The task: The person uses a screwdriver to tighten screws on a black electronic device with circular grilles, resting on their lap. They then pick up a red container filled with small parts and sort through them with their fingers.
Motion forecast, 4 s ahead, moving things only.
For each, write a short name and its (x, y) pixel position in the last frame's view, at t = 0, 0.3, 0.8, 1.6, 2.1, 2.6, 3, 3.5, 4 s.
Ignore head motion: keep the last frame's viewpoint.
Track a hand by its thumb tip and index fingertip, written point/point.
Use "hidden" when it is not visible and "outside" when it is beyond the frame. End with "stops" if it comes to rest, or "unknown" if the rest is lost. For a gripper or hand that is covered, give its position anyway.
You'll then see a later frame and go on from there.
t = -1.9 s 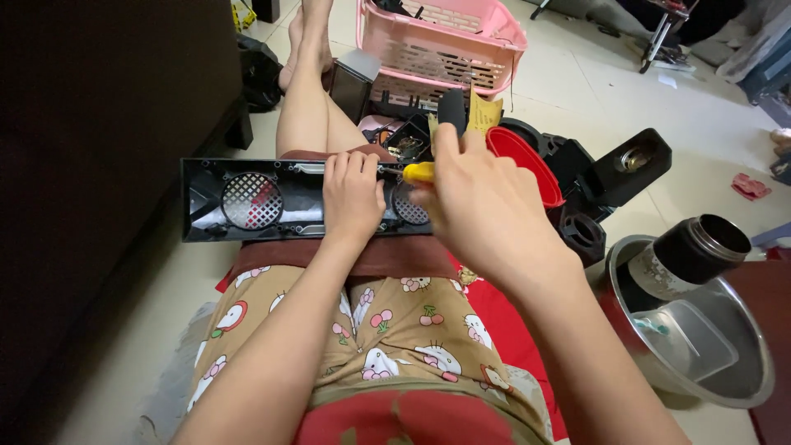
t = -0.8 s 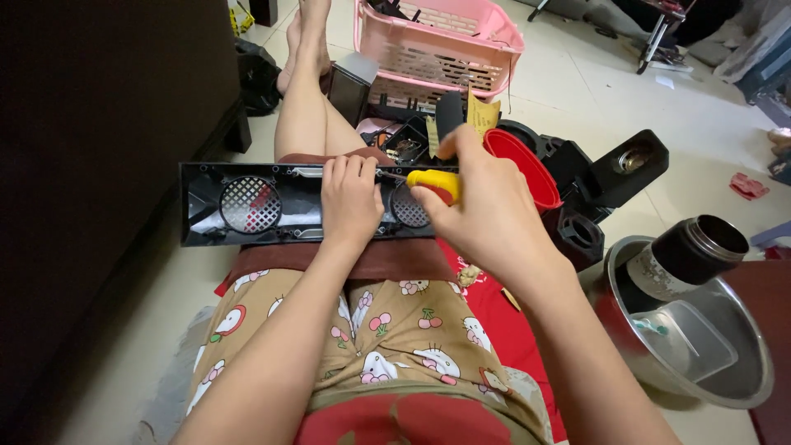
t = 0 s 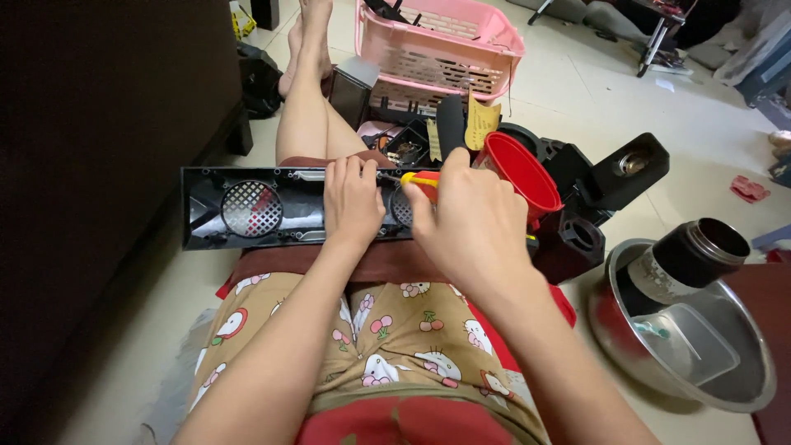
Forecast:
yellow and red screwdriver: (419, 180) (408, 185) (431, 174) (419, 165) (422, 179) (413, 172) (427, 159) (441, 159) (466, 164)
right hand: (415, 200)/(451, 189) (411, 208)/(429, 180) (425, 174)/(455, 173) (421, 176)/(439, 160) (419, 205)/(430, 165) (438, 191)/(418, 169) (438, 180)/(431, 151) (437, 170)/(457, 138) (464, 173)/(486, 153)

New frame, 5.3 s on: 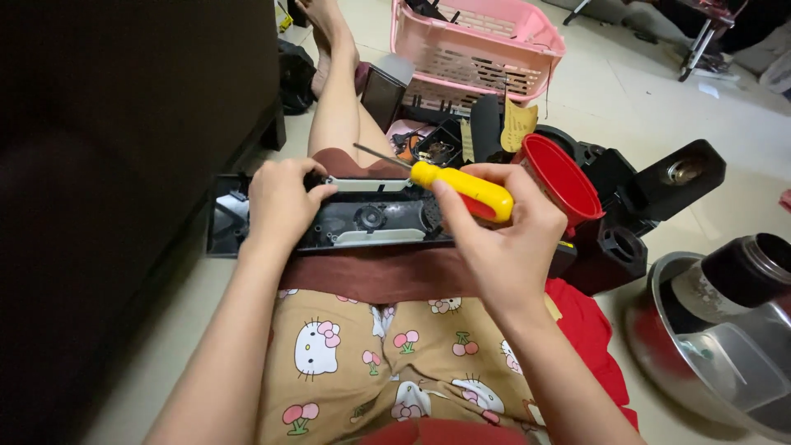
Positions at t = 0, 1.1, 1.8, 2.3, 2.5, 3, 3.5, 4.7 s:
black speaker panel with round grilles: (368, 216) (364, 220) (363, 218) (362, 206) stops
yellow and red screwdriver: (440, 182) (390, 208) (345, 164) (376, 187) (382, 204) (387, 195) stops
left hand: (330, 194)/(323, 179) (327, 195)/(324, 185) (332, 187)/(333, 181) (342, 177)/(338, 169) stops
right hand: (436, 191)/(463, 170) (396, 217)/(412, 200) (336, 175)/(343, 113) (375, 200)/(410, 188) (377, 226)/(410, 208) (377, 216)/(400, 169) (375, 211)/(436, 232) (361, 229)/(427, 183)

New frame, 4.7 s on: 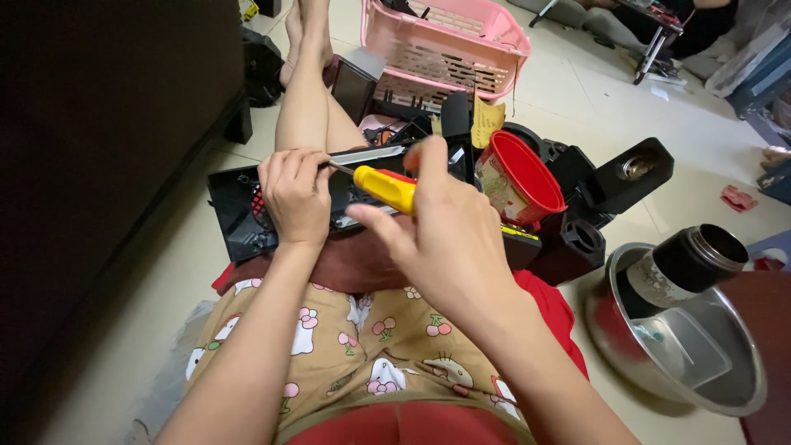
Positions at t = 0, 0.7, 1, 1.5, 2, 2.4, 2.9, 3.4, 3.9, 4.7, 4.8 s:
right hand: (354, 212)/(415, 170) (355, 176)/(412, 174) (368, 202)/(392, 168) (388, 211)/(392, 164) (389, 218)/(397, 172) (376, 181)/(414, 173) (379, 187)/(421, 190) (376, 197)/(408, 152) (396, 224)/(378, 188) (378, 196)/(425, 160) (396, 205)/(404, 168)

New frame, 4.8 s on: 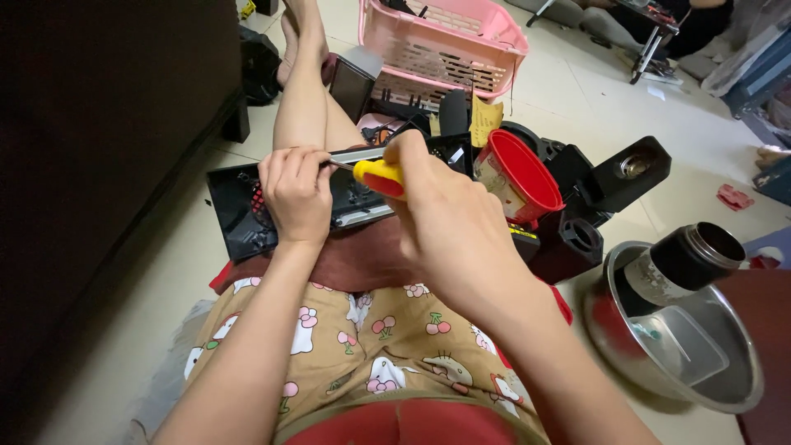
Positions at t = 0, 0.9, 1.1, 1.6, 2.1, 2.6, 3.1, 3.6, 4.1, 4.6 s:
yellow and red screwdriver: (374, 174) (393, 163) (396, 163) (429, 177) (437, 177) (411, 189) (425, 169) (423, 178) (440, 178) (428, 196)
left hand: (330, 166)/(327, 157) (329, 164)/(328, 155) (330, 165)/(329, 155) (325, 165)/(329, 152) (327, 163)/(332, 154) (327, 165)/(330, 155) (333, 168)/(334, 159) (339, 174)/(332, 155) (345, 183)/(332, 147) (342, 185)/(335, 150)
right hand: (396, 201)/(404, 164) (383, 170)/(413, 160) (410, 192)/(418, 154) (411, 189)/(420, 177) (414, 175)/(448, 211) (389, 199)/(429, 223) (401, 180)/(421, 161) (411, 184)/(445, 192) (429, 200)/(452, 181) (424, 218)/(434, 193)

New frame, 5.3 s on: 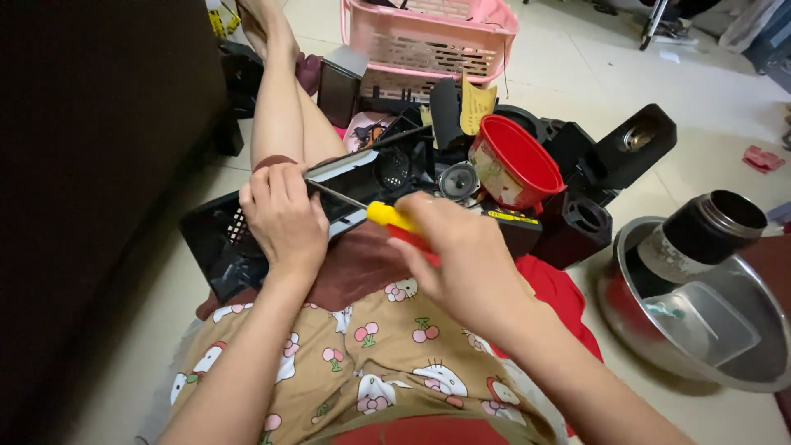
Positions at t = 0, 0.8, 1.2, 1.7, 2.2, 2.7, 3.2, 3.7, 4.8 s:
black speaker panel with round grilles: (321, 203) (305, 205) (310, 202) (308, 204) (316, 199) (324, 204) (333, 209) (335, 207) (305, 224)
yellow and red screwdriver: (388, 218) (350, 206) (371, 204) (358, 199) (495, 268) (455, 292) hidden hidden hidden
left hand: (317, 193)/(302, 171) (298, 194)/(279, 167) (293, 189)/(284, 166) (291, 187)/(282, 167) (297, 198)/(283, 167) (290, 209)/(293, 172) (284, 202)/(271, 185) (318, 216)/(299, 214) (262, 230)/(255, 237)
right hand: (400, 246)/(397, 212) (356, 205)/(357, 207) (382, 226)/(375, 192) (352, 207)/(359, 190) (501, 271)/(501, 264) (416, 200)/(418, 173) (305, 249)/(316, 174) (310, 237)/(323, 169) (361, 232)/(357, 238)

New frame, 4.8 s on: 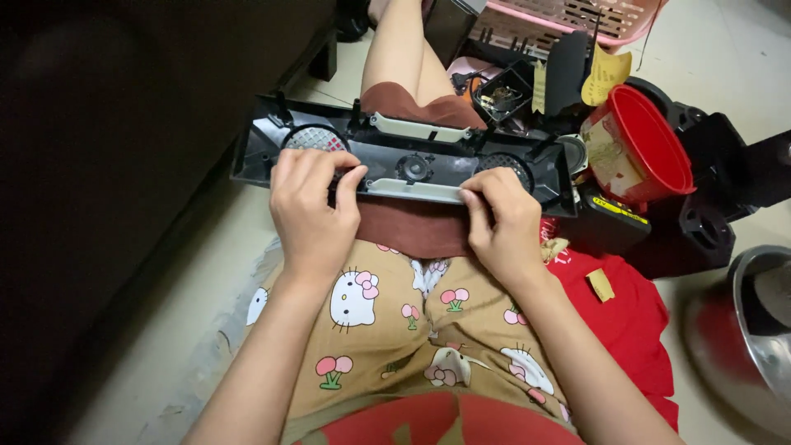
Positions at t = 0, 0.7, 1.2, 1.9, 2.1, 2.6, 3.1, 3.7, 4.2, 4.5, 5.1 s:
small beige wrapped bundle: (552, 248) (552, 248) (552, 248) (552, 248) (552, 248) (555, 241) (655, 178) (650, 150) (589, 249) (566, 239) (566, 239)
left hand: (368, 162)/(359, 168) (361, 167)/(355, 174) (358, 170)/(352, 176) (400, 160)/(399, 139) (446, 95)/(438, 88) (477, 132)/(448, 121) (473, 134)/(447, 120) (461, 134)/(440, 115) (465, 145)/(446, 118) stops
right hand: (465, 188)/(459, 194) (461, 192)/(456, 199) (457, 194)/(454, 200) (614, 198)/(617, 185) (579, 266)/(576, 268) (535, 243)/(549, 257) (618, 213)/(626, 206) (600, 135)/(561, 155) (568, 267)/(582, 257) (534, 303)/(538, 290) (566, 272)/(578, 260)

